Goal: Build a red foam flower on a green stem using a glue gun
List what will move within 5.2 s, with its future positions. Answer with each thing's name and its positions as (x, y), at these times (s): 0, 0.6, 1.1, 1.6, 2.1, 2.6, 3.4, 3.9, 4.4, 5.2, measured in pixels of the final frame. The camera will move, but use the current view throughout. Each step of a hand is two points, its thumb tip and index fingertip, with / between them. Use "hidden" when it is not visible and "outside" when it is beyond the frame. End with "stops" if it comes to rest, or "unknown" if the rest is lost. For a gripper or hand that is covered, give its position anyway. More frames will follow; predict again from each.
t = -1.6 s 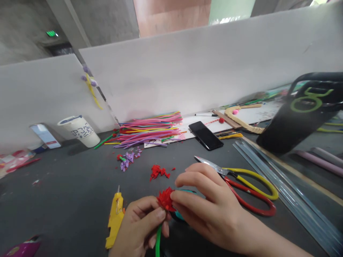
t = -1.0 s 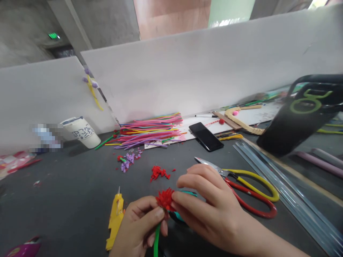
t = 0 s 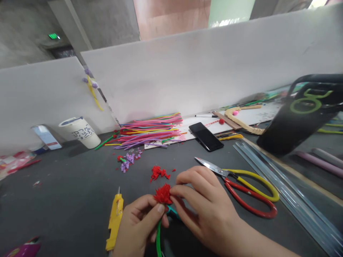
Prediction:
red foam flower with green stem: (163, 197) (162, 197) (165, 200) (153, 188) (159, 192) (157, 192) (158, 194) (158, 196) (158, 195) (143, 179)
left hand: (168, 202)/(164, 218) (167, 203)/(164, 221) (163, 206)/(163, 224) (154, 192)/(152, 203) (164, 196)/(159, 213) (160, 196)/(157, 212) (159, 202)/(157, 218) (158, 203)/(155, 219) (156, 206)/(152, 219) (143, 181)/(145, 192)
right hand: (176, 194)/(169, 198) (174, 197)/(169, 202) (178, 192)/(176, 202) (199, 160)/(209, 178) (169, 202)/(165, 203) (171, 190)/(171, 199) (165, 203)/(162, 208) (168, 196)/(163, 202) (163, 204)/(162, 209) (169, 198)/(179, 212)

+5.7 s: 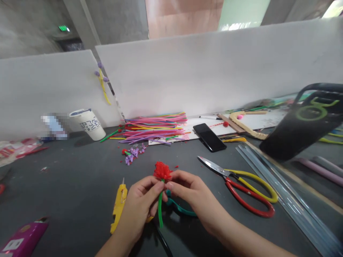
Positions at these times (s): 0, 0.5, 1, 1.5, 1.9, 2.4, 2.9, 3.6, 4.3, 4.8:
red foam flower with green stem: (162, 176) (162, 174) (165, 179) (159, 175) (162, 179) (156, 172) (159, 171) (166, 177) (165, 178) (167, 184)
left hand: (165, 180)/(164, 194) (160, 184)/(160, 192) (162, 188)/(162, 197) (162, 185)/(156, 195) (163, 188)/(158, 201) (160, 177)/(158, 188) (161, 179)/(163, 185) (168, 185)/(169, 195) (167, 186)/(163, 193) (165, 190)/(163, 201)
right hand: (166, 184)/(166, 186) (166, 188)/(168, 188) (168, 186)/(167, 192) (169, 184)/(168, 189) (170, 187)/(165, 194) (180, 174)/(184, 188) (174, 182)/(172, 187) (177, 178)/(174, 180) (190, 172)/(192, 180) (181, 173)/(178, 178)

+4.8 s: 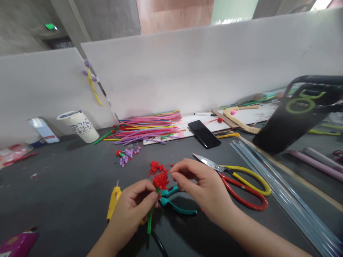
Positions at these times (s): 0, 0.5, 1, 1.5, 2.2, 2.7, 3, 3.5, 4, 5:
red foam flower with green stem: (160, 184) (161, 183) (161, 183) (159, 182) (160, 181) (163, 184) (155, 177) (127, 162) (139, 167) (131, 168)
left hand: (159, 191)/(156, 202) (156, 193)/(157, 203) (155, 191)/(156, 203) (152, 189)/(155, 196) (154, 192)/(155, 197) (156, 194)/(157, 195) (148, 186)/(151, 193) (129, 167)/(128, 173) (142, 173)/(142, 178) (137, 171)/(137, 180)
right hand: (173, 173)/(170, 178) (173, 176)/(168, 181) (174, 171)/(176, 176) (184, 161)/(186, 166) (171, 178)/(166, 182) (176, 179)/(176, 183) (187, 160)/(193, 167) (182, 155)/(184, 150) (170, 175)/(163, 173) (143, 214)/(167, 221)

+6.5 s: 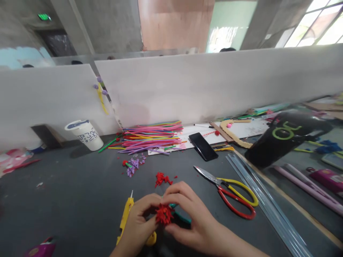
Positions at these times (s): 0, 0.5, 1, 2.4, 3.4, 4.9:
red foam flower with green stem: (165, 214) (165, 207) (147, 190) (148, 205) (160, 214) hidden
teal-handled pliers: (177, 213) (177, 213) (173, 208) (194, 212) (170, 201) (160, 209)
left hand: (166, 214)/(168, 211) (163, 211)/(162, 197) (146, 187)/(148, 181) (146, 202)/(148, 192) (163, 218)/(162, 206) (167, 220)/(164, 210)
right hand: (169, 226)/(161, 207) (170, 211)/(167, 202) (183, 207)/(177, 199) (198, 231)/(198, 238) (174, 217)/(169, 221) (169, 216)/(165, 214)

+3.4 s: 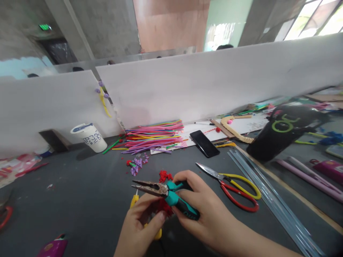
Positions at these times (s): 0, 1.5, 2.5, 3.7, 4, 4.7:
red foam flower with green stem: (164, 207) hidden hidden (163, 209) (161, 215) (162, 214)
teal-handled pliers: (173, 194) (163, 202) (167, 201) (170, 190) (166, 199) (164, 199)
left hand: (167, 210)/(165, 200) (170, 212)/(167, 203) (166, 207)/(163, 206) (163, 203)/(165, 200) (163, 203)/(162, 202) (166, 204)/(166, 197)
right hand: (177, 209)/(172, 213) (172, 208)/(168, 207) (180, 211)/(175, 216) (173, 202)/(172, 207) (173, 210)/(169, 213) (173, 212)/(168, 212)

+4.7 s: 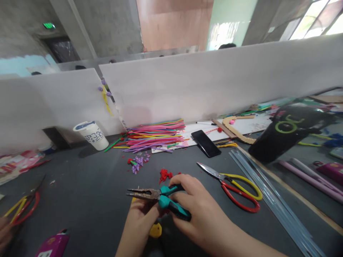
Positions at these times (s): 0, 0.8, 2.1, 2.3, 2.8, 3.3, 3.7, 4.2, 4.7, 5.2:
red foam flower with green stem: (162, 212) hidden (164, 193) (165, 189) (164, 184) (153, 181) (152, 181) (147, 179) (148, 179) (151, 180)
teal-handled pliers: (165, 197) (163, 191) (164, 180) (164, 176) (165, 174) (171, 168) (168, 169) (159, 162) (169, 170) (158, 169)
right hand: (174, 210)/(169, 210) (175, 203)/(166, 199) (174, 189)/(165, 187) (176, 186)/(167, 184) (173, 182)/(166, 181) (170, 175)/(168, 178) (166, 178)/(166, 182) (156, 169)/(156, 174) (169, 179)/(166, 185) (160, 178)/(155, 180)

